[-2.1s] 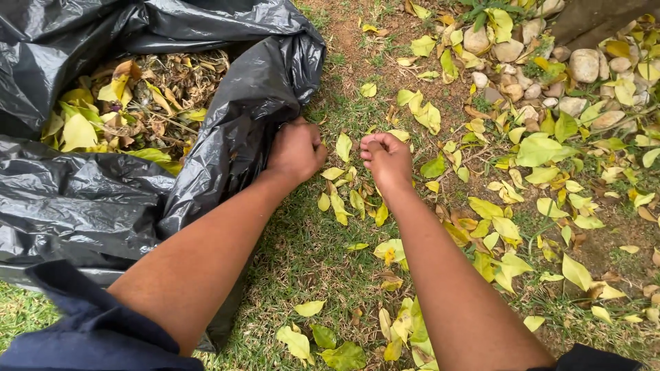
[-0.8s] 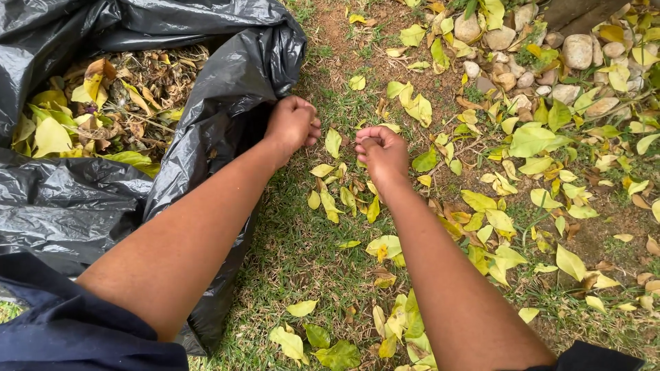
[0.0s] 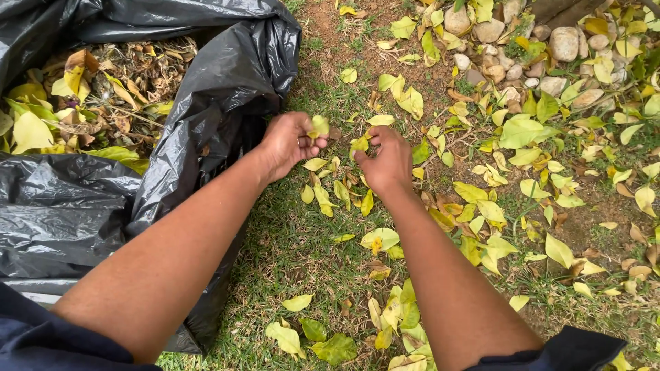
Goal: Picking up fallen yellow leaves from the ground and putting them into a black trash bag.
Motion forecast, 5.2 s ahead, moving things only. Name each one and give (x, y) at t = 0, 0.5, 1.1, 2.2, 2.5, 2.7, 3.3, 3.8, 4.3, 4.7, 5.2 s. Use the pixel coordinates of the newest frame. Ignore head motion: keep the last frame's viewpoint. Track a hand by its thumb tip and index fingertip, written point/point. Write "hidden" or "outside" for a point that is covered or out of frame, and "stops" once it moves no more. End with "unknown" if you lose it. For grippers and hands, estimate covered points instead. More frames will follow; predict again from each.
yellow-green oval leaf: (319, 127) (324, 137) (317, 145) (331, 137) (334, 117) (324, 56) (234, 55) (163, 54) stops
small golden yellow leaf: (381, 120) (381, 120) (381, 120) (328, 147) (326, 149) (290, 177) (290, 177) (297, 159) (284, 131) (300, 134) (298, 137)
left hand: (310, 124)/(320, 126) (311, 107)/(335, 122) (316, 116)/(332, 126) (315, 109)/(338, 118) (320, 97)/(337, 101) (294, 34)/(320, 33) outside (290, 172)/(310, 157) (282, 120)/(294, 117) (297, 124)/(318, 128) (308, 140)/(313, 141)
right hand: (359, 153)/(369, 137) (341, 124)/(344, 116) (376, 149)/(379, 125) (349, 105)/(346, 115) (375, 118)/(371, 124) (365, 49)/(343, 55) (331, 52)/(321, 52) (356, 127)/(351, 125) (353, 132)/(364, 129) (355, 132)/(360, 130) (342, 138)/(350, 135)

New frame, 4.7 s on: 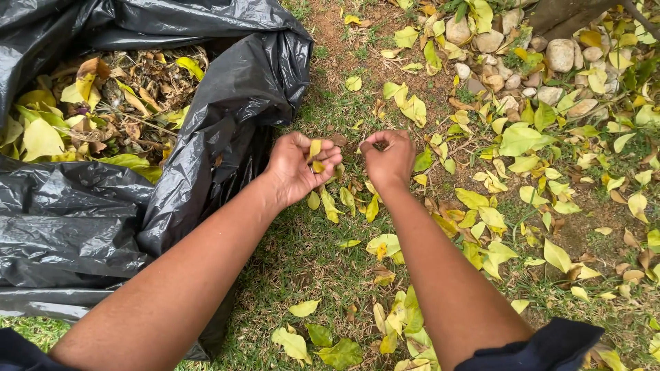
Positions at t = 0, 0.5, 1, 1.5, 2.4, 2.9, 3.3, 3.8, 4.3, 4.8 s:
small golden yellow leaf: (315, 149) (313, 152) (311, 155) (275, 71) hidden hidden hidden hidden hidden hidden
small bunch of narrow yellow leaves: (338, 203) (338, 203) (338, 203) (338, 203) (338, 203) (338, 203) (338, 203) (338, 203) (324, 161) (300, 93)
left hand: (308, 139)/(329, 143) (318, 155)/(323, 156) (299, 122)/(317, 134) (262, 33)/(288, 31) (312, 101)/(309, 92) (334, 142)/(331, 134) (302, 134)/(316, 141) (311, 153)/(313, 159) (320, 169)/(319, 157) (281, 93)/(294, 71)
right hand: (364, 147)/(369, 145) (351, 153)/(360, 150) (332, 141)/(334, 139) (333, 178)/(346, 168) (339, 185)/(342, 176) (333, 180)/(342, 172) (334, 141)/(332, 134) (328, 159)/(335, 164) (333, 172)/(334, 152) (300, 97)/(292, 67)

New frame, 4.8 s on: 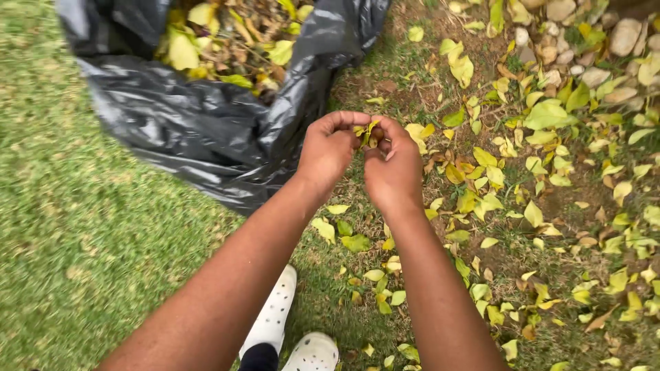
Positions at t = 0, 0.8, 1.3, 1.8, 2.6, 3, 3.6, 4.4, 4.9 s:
bunch of pale yellow and green leaves: hidden hidden hidden hidden (415, 256) (421, 259) (425, 259) (425, 240) (340, 184)
left hand: (353, 138)/(367, 120) (256, 184)/(271, 163) (382, 220)/(390, 209) (384, 211)/(401, 183) (401, 216)/(411, 198) (416, 221)/(417, 202) (404, 226)/(412, 222) (416, 235)/(418, 234) (302, 193)/(319, 160)
right hand: (367, 149)/(368, 121) (319, 222)/(303, 203) (410, 242)/(406, 232) (400, 238)/(399, 232) (433, 245)/(422, 245) (441, 253)/(425, 242) (439, 253)/(433, 249) (449, 247)/(433, 232) (381, 184)/(358, 164)

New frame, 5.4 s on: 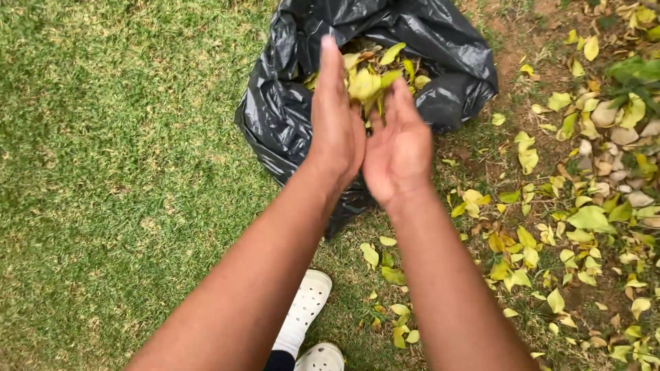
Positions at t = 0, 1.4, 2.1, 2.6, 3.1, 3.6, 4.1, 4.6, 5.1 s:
bunch of broad yellow-green leaves: hidden (410, 245) (416, 265) (415, 269) (414, 272) (421, 274) (414, 280) (436, 261) (430, 182)
left hand: (326, 54)/(354, 49) (397, 267)/(408, 255) (391, 246)/(400, 234) (388, 250)/(397, 241) (393, 258)/(401, 250) (397, 256)/(403, 248) (394, 265)/(404, 256) (421, 259)/(432, 253) (414, 198)/(426, 180)
right hand: (406, 90)/(389, 75) (424, 271)/(410, 261) (432, 269)/(418, 260) (429, 270)/(415, 263) (427, 274)/(415, 267) (436, 278)/(423, 268) (428, 283)/(418, 275) (447, 273)/(435, 261) (451, 198)/(431, 179)

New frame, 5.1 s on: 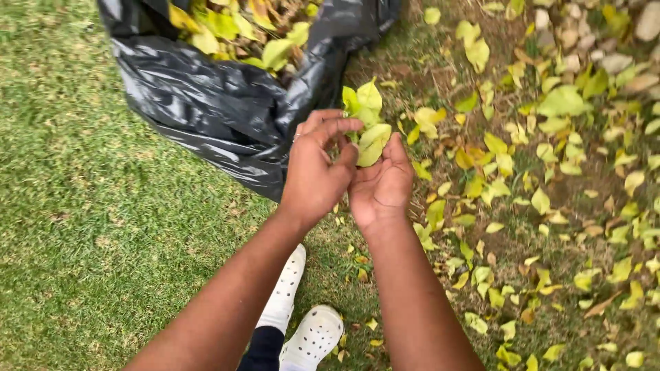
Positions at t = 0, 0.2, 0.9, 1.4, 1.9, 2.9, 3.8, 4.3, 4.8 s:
bunch of broad yellow-green leaves: (367, 126) (274, 66) hidden hidden hidden hidden hidden hidden hidden
bunch of small yellow and brown leaf scraps: hidden hidden hidden (331, 182) (354, 211) (360, 222) (362, 222) (356, 214) (358, 218)
left hand: (351, 150)/(360, 126) (262, 104)/(263, 73) (290, 169)/(299, 155) (339, 224)/(337, 190) (340, 217)/(346, 204) (349, 219)/(358, 210) (340, 210)/(341, 193) (326, 203)/(334, 190) (328, 208)/(332, 191)
right hand: (400, 136)/(373, 122) (335, 87)/(299, 76) (352, 174)/(328, 167) (375, 215)/(361, 210) (377, 212)/(361, 207) (384, 215)/(368, 212) (377, 217)/(365, 215) (372, 207)/(362, 209) (373, 213)/(361, 212)

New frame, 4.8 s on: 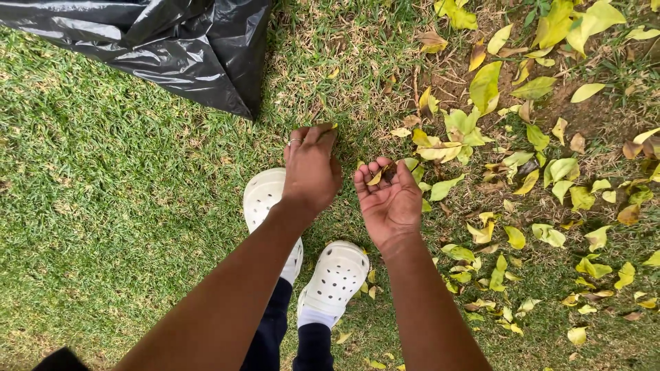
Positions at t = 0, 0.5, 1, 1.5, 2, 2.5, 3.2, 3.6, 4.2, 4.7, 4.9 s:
left hand: (330, 164)/(333, 134) (358, 180)/(355, 167) (303, 171)/(315, 135) (316, 165)/(320, 131) (328, 124)/(316, 122) (330, 123)/(326, 122) (341, 104)/(330, 104) (323, 118)/(322, 128) unknown
right hand: (403, 161)/(383, 163) (392, 155)/(371, 155) (390, 157)/(372, 160) (391, 156)/(372, 156) (394, 155)/(373, 155) (402, 157)/(382, 157) (407, 159)/(388, 157) (413, 156)/(391, 153) unknown

